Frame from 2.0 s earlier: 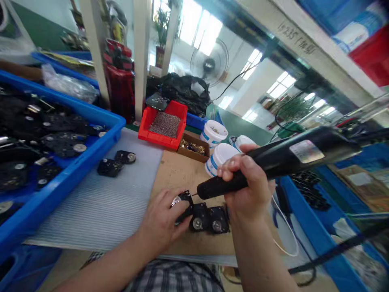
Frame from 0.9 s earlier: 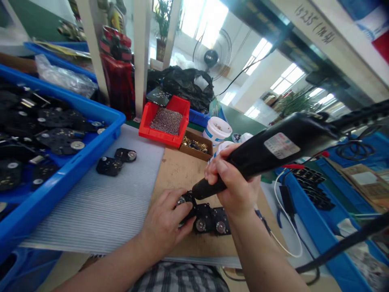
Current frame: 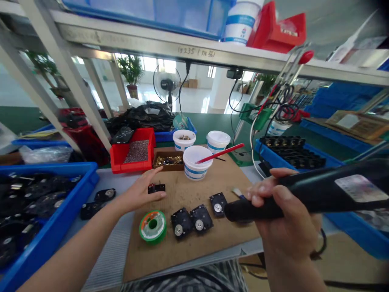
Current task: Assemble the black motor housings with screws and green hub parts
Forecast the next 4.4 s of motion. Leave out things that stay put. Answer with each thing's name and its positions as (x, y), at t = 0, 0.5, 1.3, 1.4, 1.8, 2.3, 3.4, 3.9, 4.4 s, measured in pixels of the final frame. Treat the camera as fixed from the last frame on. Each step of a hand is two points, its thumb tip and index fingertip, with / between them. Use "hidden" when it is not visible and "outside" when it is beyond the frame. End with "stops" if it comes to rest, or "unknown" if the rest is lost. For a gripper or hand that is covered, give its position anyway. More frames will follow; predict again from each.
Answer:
black electric screwdriver: (316, 193) (331, 211) (157, 177) (138, 180) (120, 182) (117, 182) (116, 183) (114, 187) (121, 186)
black motor housing: (181, 222) (162, 204) (150, 224) (147, 228) (152, 230) (149, 228) (150, 231) hidden hidden
left hand: (168, 194)/(166, 170) (156, 220)/(170, 183) (157, 233)/(150, 214) stops
right hand: (272, 186)/(273, 174) (285, 203)/(288, 185) (127, 193)/(137, 175) (103, 202)/(116, 179) (93, 203)/(103, 185) (96, 203)/(103, 188) (97, 206)/(103, 189) (82, 227)/(93, 215) (91, 217)/(101, 196)

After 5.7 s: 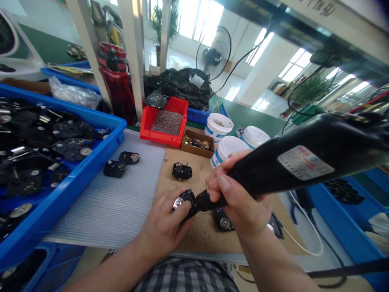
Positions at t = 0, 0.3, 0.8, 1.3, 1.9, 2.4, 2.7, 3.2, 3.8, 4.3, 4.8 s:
black electric screwdriver: (283, 165) (281, 169) outside (378, 194) (334, 189) (295, 179) (296, 178) (324, 173) (277, 148) (259, 149) (253, 147)
black motor housing: (184, 204) (183, 204) (187, 206) (191, 205) (194, 205) (185, 207) (187, 206) (187, 208) stops
left hand: (187, 216)/(191, 205) (187, 215)/(191, 204) (185, 209)/(194, 201) (193, 200)/(196, 204) (197, 197)/(196, 203) (191, 190)/(189, 196) (191, 188)/(188, 196) (189, 197)/(190, 197) (189, 215)/(186, 194) stops
right hand: (212, 180)/(226, 168) (210, 182)/(224, 171) (341, 175)/(326, 165) (330, 187)/(319, 173) (303, 182)/(299, 173) (277, 172)/(271, 165) (278, 173)/(272, 166) (292, 164)/(287, 156) (240, 149)/(243, 141) (213, 161)/(223, 151) (204, 163)/(213, 153)

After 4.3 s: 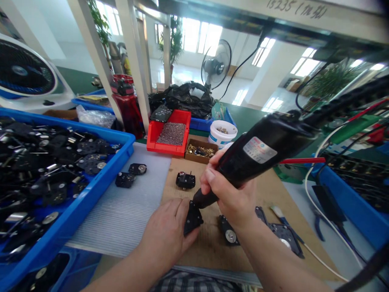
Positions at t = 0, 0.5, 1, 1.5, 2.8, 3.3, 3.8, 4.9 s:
black electric screwdriver: (246, 160) (241, 158) hidden hidden (212, 172) (190, 172) (197, 170) (241, 161)
black motor housing: (193, 218) (193, 218) (212, 192) (204, 183) stops
black motor housing: (229, 232) (229, 232) (229, 232) (237, 222) (187, 223) (186, 223) (186, 223) (193, 217)
left hand: (192, 224)/(191, 204) (193, 225)/(191, 202) (210, 204)/(216, 187) (247, 240)/(235, 202) (190, 227)/(191, 208) unknown
right hand: (203, 172)/(212, 163) (196, 175)/(203, 165) outside outside (160, 191)/(174, 168) (134, 213)/(158, 208) (152, 200)/(162, 184) (195, 176)/(205, 168)

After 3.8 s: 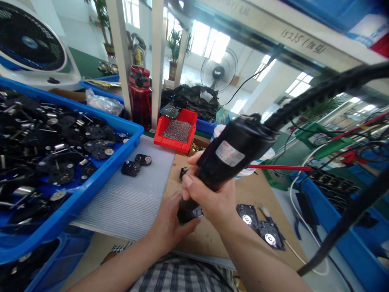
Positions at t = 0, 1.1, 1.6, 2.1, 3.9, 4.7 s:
black electric screwdriver: (224, 160) (258, 157) (252, 156) (277, 169) outside outside
black motor housing: (190, 213) (196, 208) (196, 208) (197, 208) (235, 204) hidden
black motor housing: (247, 217) (247, 217) (247, 217) (247, 217) (247, 217) (236, 204)
left hand: (194, 214)/(196, 198) (199, 212)/(199, 210) (200, 213)/(199, 210) (199, 213)/(200, 209) (226, 212)/(242, 211) (235, 215)/(237, 182)
right hand: (183, 181)/(191, 169) (215, 167)/(225, 161) (215, 167)/(223, 158) (243, 173)/(245, 164) outside outside

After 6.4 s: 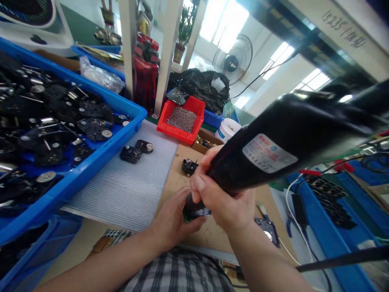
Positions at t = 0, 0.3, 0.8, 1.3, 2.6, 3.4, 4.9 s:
black electric screwdriver: (258, 154) (265, 166) (331, 160) (314, 159) (304, 159) (369, 181) (373, 225)
black motor housing: hidden (195, 209) (204, 203) (203, 202) (203, 203) (203, 202) (213, 203)
right hand: (192, 177)/(204, 165) (202, 181)/(214, 163) (283, 157)/(280, 149) (270, 158)/(269, 150) (245, 164)/(257, 159) (315, 170)/(309, 162) (342, 210)/(333, 201)

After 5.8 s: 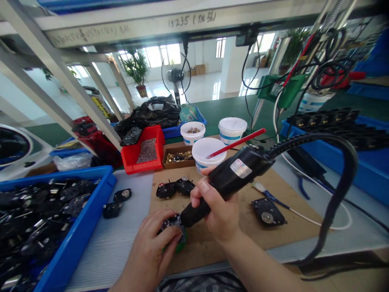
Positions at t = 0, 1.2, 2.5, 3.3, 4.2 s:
black electric screwdriver: (228, 179) (213, 183) (175, 189) outside hidden
black motor housing: (171, 225) (176, 229) (179, 228) (219, 214) (218, 194)
left hand: (172, 232)/(180, 234) (174, 241)/(181, 230) (176, 243)/(181, 229) (217, 225)/(225, 198) (281, 228)/(259, 187)
right hand: (199, 182)/(204, 173) (186, 193)/(189, 179) (154, 212)/(154, 203) outside unknown

